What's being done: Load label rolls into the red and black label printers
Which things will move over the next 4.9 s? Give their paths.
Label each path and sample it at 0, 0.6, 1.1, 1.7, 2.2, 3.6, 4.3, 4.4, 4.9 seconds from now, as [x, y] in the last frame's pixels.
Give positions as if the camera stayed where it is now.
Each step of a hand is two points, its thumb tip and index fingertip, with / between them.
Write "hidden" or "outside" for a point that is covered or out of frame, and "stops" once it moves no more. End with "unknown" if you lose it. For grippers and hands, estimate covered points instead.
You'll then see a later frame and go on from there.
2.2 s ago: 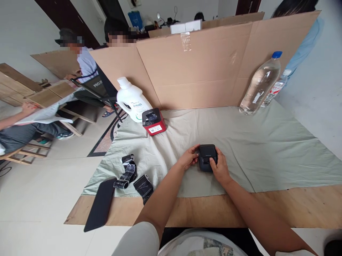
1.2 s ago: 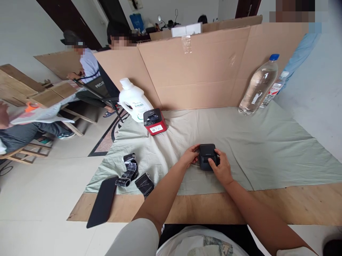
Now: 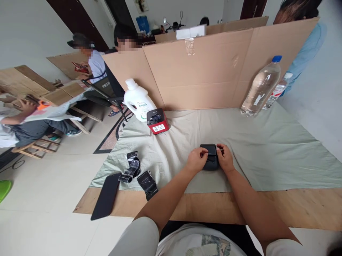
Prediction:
small label roll with white end: hidden hidden [212, 150] [211, 150] [210, 149] [161, 176] stops
black label roll: [147, 183] [147, 183] [147, 183] [147, 183] [147, 183] [150, 186] [209, 152] stops
left hand: [204, 154]/[206, 152] [201, 152]/[205, 148] [209, 149]/[211, 150] [208, 152]/[210, 150] [210, 151]/[212, 148] [143, 184]/[145, 177] [206, 154]/[212, 149] [207, 152]/[211, 149] [199, 143]/[199, 139]

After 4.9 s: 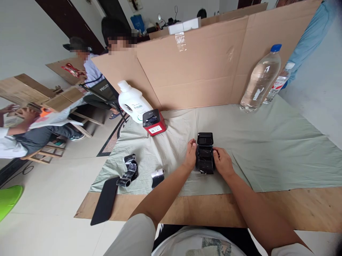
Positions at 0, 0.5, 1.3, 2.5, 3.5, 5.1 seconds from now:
black label printer: [205, 155] [205, 155] [204, 157] [202, 156] [207, 153] [252, 120]
left hand: [195, 144]/[196, 139] [194, 145]/[195, 138] [199, 150]/[201, 144] [189, 154]/[191, 150] [195, 155]/[198, 156] [145, 122]/[150, 120]
right hand: [215, 151]/[212, 149] [213, 152]/[211, 145] [211, 151]/[212, 148] [196, 167]/[209, 148] [205, 164]/[216, 142] [162, 132]/[162, 120]

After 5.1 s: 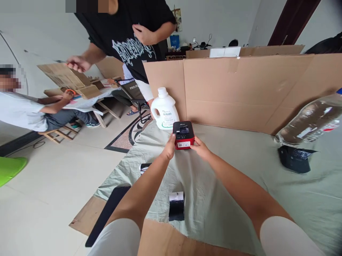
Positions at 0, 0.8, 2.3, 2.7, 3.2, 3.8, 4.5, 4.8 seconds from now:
red label printer: [183, 135] [243, 193] stops
black label roll with long tail: hidden hidden [240, 188] [240, 188] [225, 201] [194, 227] [159, 224] [159, 224]
black label roll with white core: [146, 168] [146, 168] [146, 168] [146, 168] [146, 168] [146, 168] [149, 168] [166, 158]
left hand: [175, 132]/[178, 130] [230, 208]/[222, 186] [232, 195]/[221, 165] [229, 187]/[228, 175] [239, 189]/[237, 186] [198, 209]/[201, 199] [147, 171]/[151, 161] [163, 163]/[162, 156]
right hand: [190, 147]/[191, 134] [264, 233]/[264, 208] [256, 209]/[263, 189] [278, 216]/[259, 189] [273, 211]/[258, 189] [271, 211]/[258, 192] [268, 209]/[257, 191] [267, 209]/[258, 191]

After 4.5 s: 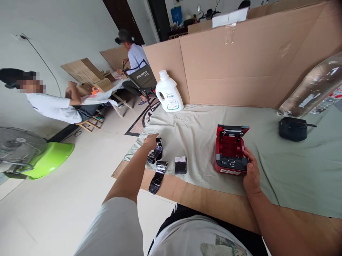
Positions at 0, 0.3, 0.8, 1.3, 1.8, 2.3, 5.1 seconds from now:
black label roll with white core: [158, 142] [171, 133] [218, 150] [233, 155] [233, 155] [233, 153] hidden
left hand: [156, 143]/[159, 136] [167, 135]/[167, 130] [214, 156]/[219, 148] [227, 152]/[233, 146] [231, 149]/[233, 148] [223, 138]/[225, 129] unknown
right hand: [249, 163]/[244, 152] [248, 163]/[244, 152] [244, 169]/[251, 155] [234, 172]/[233, 165] [235, 169]/[232, 166] [233, 172]/[232, 169] [222, 171]/[222, 157]

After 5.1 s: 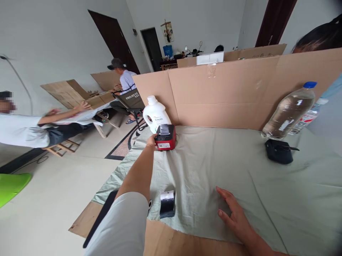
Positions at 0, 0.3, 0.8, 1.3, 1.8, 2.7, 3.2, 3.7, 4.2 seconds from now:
black label printer: [279, 151] [279, 151] [276, 148] [252, 157] [221, 188] stops
right hand: [218, 209]/[216, 190] [214, 220]/[210, 201] [266, 147]/[279, 139] [249, 164]/[263, 152] [219, 204]/[226, 189] [224, 189]/[231, 174] [224, 189]/[230, 174] [226, 182]/[230, 175] [228, 188]/[230, 173]

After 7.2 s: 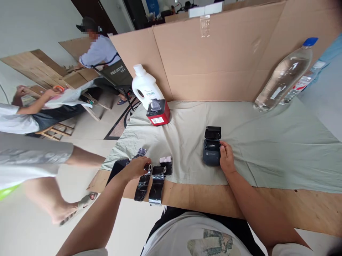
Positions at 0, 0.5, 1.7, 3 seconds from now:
black label roll with long tail: [145, 175] [209, 156] hidden hidden
left hand: [144, 169]/[149, 166] [211, 153]/[213, 147] [205, 139]/[208, 135] [195, 142]/[199, 140]
right hand: [223, 146]/[219, 142] [213, 150]/[222, 140] [227, 147]/[223, 144] [199, 160]/[211, 142]

